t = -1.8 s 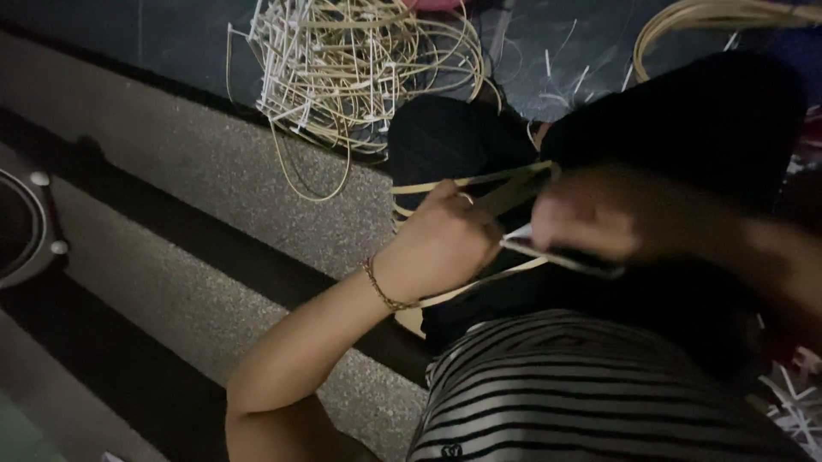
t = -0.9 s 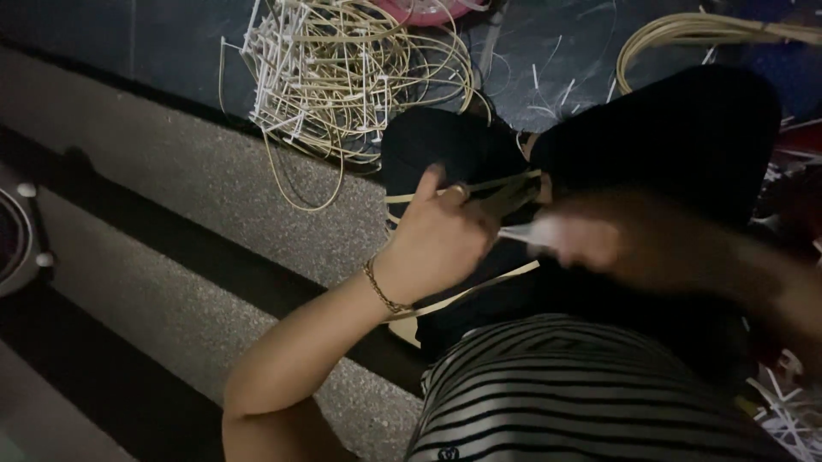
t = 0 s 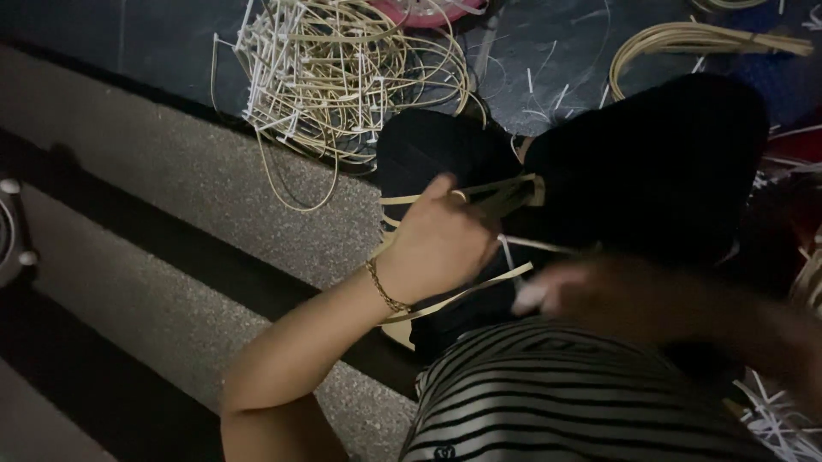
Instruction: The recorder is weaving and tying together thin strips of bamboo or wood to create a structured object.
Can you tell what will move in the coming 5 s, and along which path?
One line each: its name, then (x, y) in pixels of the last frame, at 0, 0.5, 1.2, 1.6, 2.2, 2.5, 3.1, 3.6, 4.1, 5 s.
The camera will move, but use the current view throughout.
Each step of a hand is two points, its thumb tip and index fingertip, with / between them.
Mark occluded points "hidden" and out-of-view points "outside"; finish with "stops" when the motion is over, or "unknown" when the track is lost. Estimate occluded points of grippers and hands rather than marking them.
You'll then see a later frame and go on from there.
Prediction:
U-shaped bamboo frame with crossbar: (501, 257) (508, 259) (489, 257) (483, 263) (474, 271) (461, 269) (461, 271) (455, 269) (449, 275) (442, 277)
white binding strip: (511, 266) (518, 275) (522, 232) (518, 240) (509, 272) (506, 264) (515, 251) (519, 231) (509, 265) (511, 279)
left hand: (490, 245)/(473, 247) (499, 251)/(480, 255) (494, 249)/(483, 242) (492, 252)/(477, 244) (496, 255)/(489, 248) (489, 247)/(479, 244) (501, 266)/(495, 261) (502, 263)/(491, 255) (494, 252)/(479, 249) (495, 258)/(489, 252)
right hand: (543, 283)/(524, 285) (532, 295)/(519, 302) (549, 234)/(534, 248) (556, 241)/(525, 227) (524, 289)/(511, 301) (539, 282)/(519, 285) (534, 262)/(521, 267) (542, 240)/(530, 250) (539, 284)/(526, 292) (523, 299)/(511, 306)

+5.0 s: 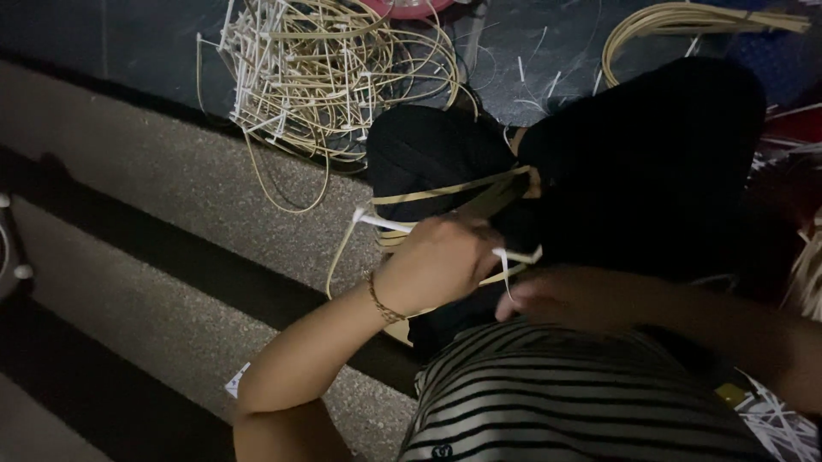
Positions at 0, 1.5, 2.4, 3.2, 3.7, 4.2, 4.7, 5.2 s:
U-shaped bamboo frame with crossbar: (437, 276) (423, 274) (416, 226) (418, 260) (425, 260) (420, 262) (411, 288) (381, 261)
white binding strip: (506, 276) (507, 244) (491, 206) (446, 158) (470, 149) (437, 155) (421, 200) (457, 141)
left hand: (489, 256)/(483, 250) (495, 242)/(477, 234) (486, 220)/(486, 212) (456, 201)/(460, 190) (464, 216)/(473, 204) (474, 224)/(480, 210) (424, 250)/(428, 240) (489, 229)/(479, 219)
right hand: (519, 296)/(507, 303) (530, 255)/(508, 252) (501, 196)/(490, 188) (500, 225)/(482, 215) (492, 224)/(479, 219) (486, 230)/(469, 213) (471, 247)/(454, 219) (471, 175)/(475, 176)

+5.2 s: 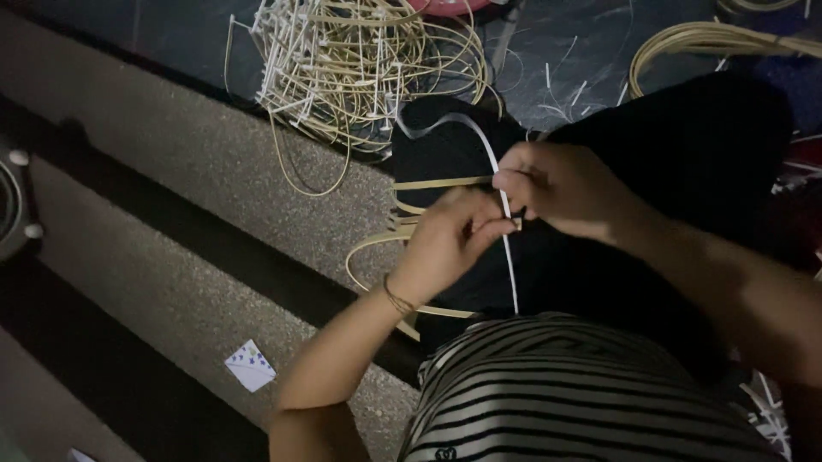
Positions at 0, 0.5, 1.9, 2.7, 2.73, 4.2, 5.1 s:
white binding strip: (485, 144) (477, 193) (553, 260) (558, 311) (541, 304) (530, 220) (500, 246)
left hand: (510, 235)/(500, 224) (491, 231)/(501, 214) (534, 237)/(526, 216) (528, 234)/(531, 217) (529, 236)/(532, 219) (520, 240)/(514, 223) (496, 243)/(514, 225)
right hand: (497, 179)/(500, 181) (513, 285)/(511, 274) (564, 243)/(542, 231) (553, 269)/(540, 256) (555, 261)/(542, 247) (533, 219)/(526, 207) (520, 255)/(500, 239)

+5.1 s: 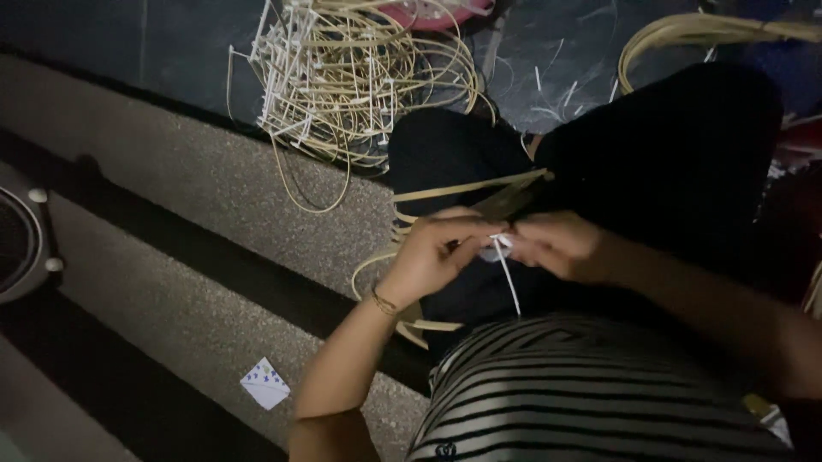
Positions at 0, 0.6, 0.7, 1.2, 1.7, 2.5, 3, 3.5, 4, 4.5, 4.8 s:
U-shaped bamboo frame with crossbar: (411, 276) (432, 293) (463, 280) (600, 62) (633, 83) (595, 84) hidden hidden hidden hidden hidden
white binding strip: (498, 249) (484, 304) (449, 301) (547, 132) (616, 136) hidden hidden hidden hidden hidden hidden
long curved bamboo strip: (462, 187) (462, 187) (462, 187) (462, 187) (462, 187) (462, 187) (462, 187) (463, 190) (297, 130) (385, 287) (369, 253)
left hand: (492, 247)/(507, 227) (456, 240)/(472, 221) (428, 249)/(449, 226) (470, 129)/(474, 122) (522, 159)/(522, 149) (512, 164)/(511, 156) (206, 94)/(199, 81) (425, 181)/(423, 182) (281, 196)/(266, 183) (383, 166)/(380, 161) (450, 195)/(449, 169)
right hand: (521, 256)/(500, 240) (669, 245)/(655, 224) outside outside unknown

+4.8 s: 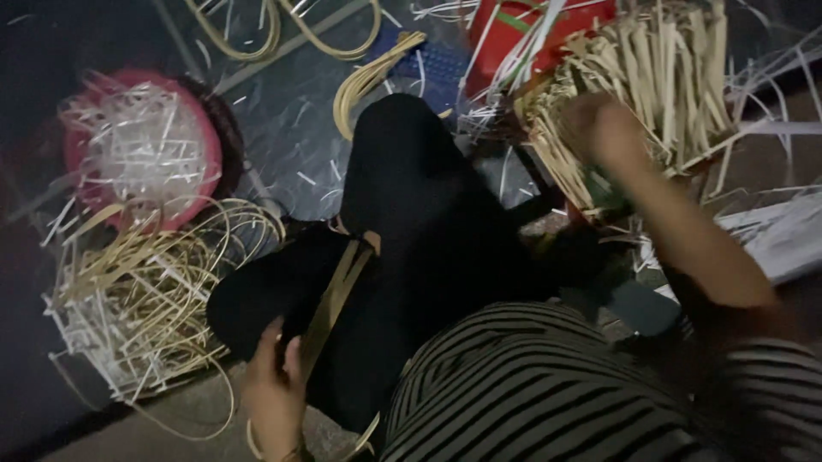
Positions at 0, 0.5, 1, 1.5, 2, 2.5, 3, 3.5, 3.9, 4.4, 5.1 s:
long curved bamboo strip: (263, 449) (251, 450) outside outside outside outside outside outside outside outside outside
short bamboo crosspiece: hidden hidden (403, 190) (323, 275) (317, 312) (316, 304) (338, 346) (339, 354) (344, 352) (356, 364) (365, 359)
left hand: (295, 338)/(279, 319) (287, 338)/(269, 323) (331, 349)/(299, 334) (348, 350)/(320, 368) (303, 354)/(259, 334) (293, 388)/(263, 374) (160, 434)/(160, 412) (192, 412)/(187, 391) (301, 365)/(296, 349) (325, 350)/(319, 339) (329, 340)/(321, 345)
right hand: (564, 143)/(557, 134) (639, 112)/(650, 112) (415, 138)/(410, 155) (311, 233)/(314, 250) (338, 309)/(331, 311) (352, 321)/(336, 314) (333, 347)/(347, 355) (338, 361)/(357, 367) (350, 359)/(356, 364) (341, 345)/(329, 336) (363, 232)/(356, 233)

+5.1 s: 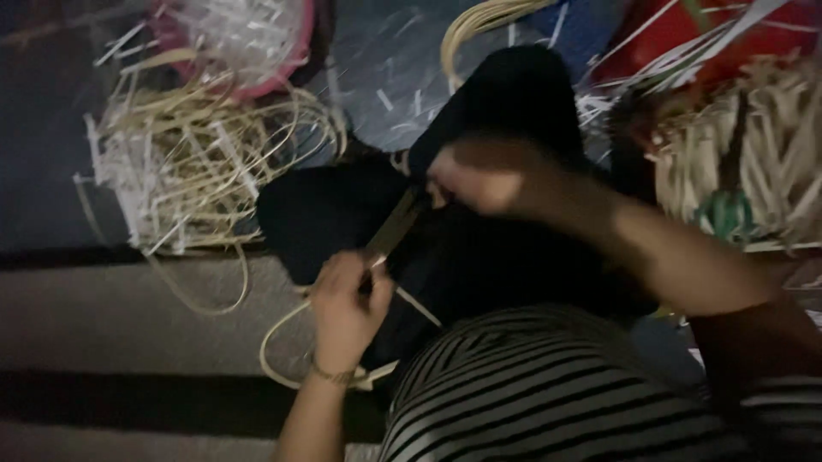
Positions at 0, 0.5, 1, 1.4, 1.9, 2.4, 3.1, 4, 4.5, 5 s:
long curved bamboo strip: (266, 362) (272, 349) (277, 360) (263, 375) (271, 382) (272, 385) stops
short bamboo crosspiece: (414, 302) (411, 297) (418, 303) (420, 304) (415, 310) (416, 314) (423, 318) (429, 318) stops
white binding strip: hidden hidden hidden (704, 45) (486, 98) (440, 63) (445, 178) (387, 196) (383, 206) (449, 192)
left hand: (385, 268)/(374, 270) (378, 271)/(369, 276) (379, 272)/(372, 271) (387, 271)/(380, 266) (388, 278)/(382, 268) (382, 277)/(374, 263) (400, 276)/(390, 265) (405, 280)/(401, 266) (418, 284)/(408, 280) (415, 276)/(399, 283)
right hand: (453, 174)/(444, 171) (659, 52)/(664, 49) outside (513, 105)/(498, 104) (580, 14)/(572, 18) (559, 167)/(558, 161) (430, 268)/(423, 262) (418, 238)/(421, 230) (417, 263)/(423, 264) (411, 279)/(401, 269)

